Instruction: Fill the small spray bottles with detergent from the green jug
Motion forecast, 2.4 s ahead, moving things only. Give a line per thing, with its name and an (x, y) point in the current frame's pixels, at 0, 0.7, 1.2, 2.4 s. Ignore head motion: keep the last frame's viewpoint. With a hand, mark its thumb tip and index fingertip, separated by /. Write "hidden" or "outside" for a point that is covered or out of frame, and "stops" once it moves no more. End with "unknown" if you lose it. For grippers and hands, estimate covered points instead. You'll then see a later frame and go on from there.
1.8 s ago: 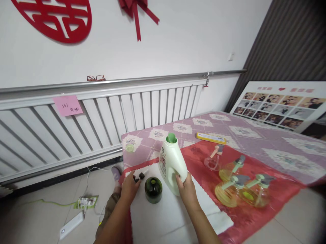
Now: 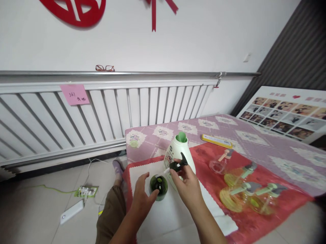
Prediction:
black spray head with tube: (178, 165) (166, 171) (161, 175) (161, 178)
left hand: (154, 189)/(148, 174) (161, 186)/(158, 176) stops
right hand: (172, 169)/(174, 160) (162, 175)/(162, 166) (161, 181)/(156, 172) (159, 182)/(158, 174)

